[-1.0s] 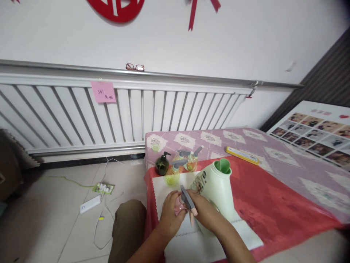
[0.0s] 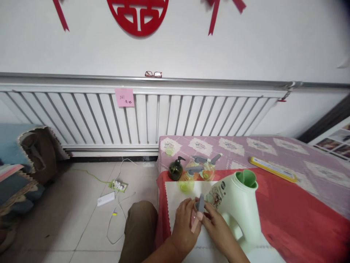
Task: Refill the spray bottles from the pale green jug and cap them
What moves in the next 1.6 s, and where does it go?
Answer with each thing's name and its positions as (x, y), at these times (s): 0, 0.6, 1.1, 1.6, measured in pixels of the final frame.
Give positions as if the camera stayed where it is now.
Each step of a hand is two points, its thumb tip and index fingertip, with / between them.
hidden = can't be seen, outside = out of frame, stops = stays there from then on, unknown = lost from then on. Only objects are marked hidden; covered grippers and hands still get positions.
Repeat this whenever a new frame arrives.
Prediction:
right hand: (199, 211)/(195, 202) (197, 208)/(200, 208) unknown

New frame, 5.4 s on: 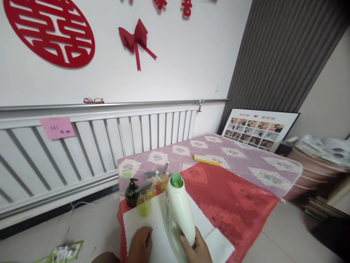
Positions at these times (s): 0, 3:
pale green jug: (179, 217) (193, 227)
left hand: (147, 235)/(152, 230) (149, 199)/(152, 221)
right hand: (180, 231)/(180, 225) (213, 225)/(215, 238)

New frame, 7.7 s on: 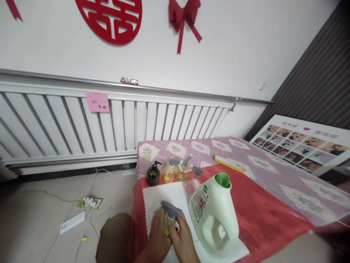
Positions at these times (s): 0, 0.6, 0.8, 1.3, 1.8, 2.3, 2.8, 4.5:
yellow-green translucent spray bottle: hidden (170, 224) (170, 224) (170, 224) (170, 223) (169, 222) (168, 223) (172, 216)
grey and mint spray head: (171, 210) (187, 195) (198, 179) (167, 187) (161, 195) stops
pale green jug: (214, 212) (214, 212) (214, 212) (214, 212) (214, 212) (214, 212) (215, 221) outside
right hand: (168, 219)/(167, 208) (180, 202)/(183, 208) (190, 185)/(193, 191) (168, 189)/(168, 185) (166, 199)/(165, 190) (192, 231)/(190, 220) (224, 232)/(229, 226) (237, 248)/(239, 245)

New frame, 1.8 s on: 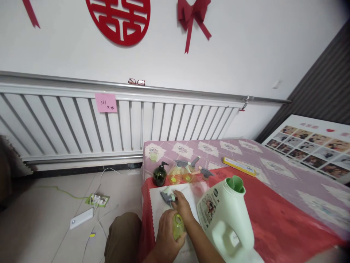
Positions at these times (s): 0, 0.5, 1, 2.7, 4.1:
yellow-green translucent spray bottle: (178, 227) (177, 226) (175, 227) (180, 219) (174, 212)
pale green jug: (227, 219) (227, 219) (228, 228) outside (240, 244)
left hand: (178, 234)/(176, 213) (178, 231)/(174, 212) (176, 235)/(171, 211) (183, 233)/(175, 206) (176, 223)/(167, 201)
right hand: (174, 201)/(172, 192) (202, 237)/(200, 225) (238, 241)/(243, 234) (254, 261)/(255, 257) (223, 216)/(234, 218)

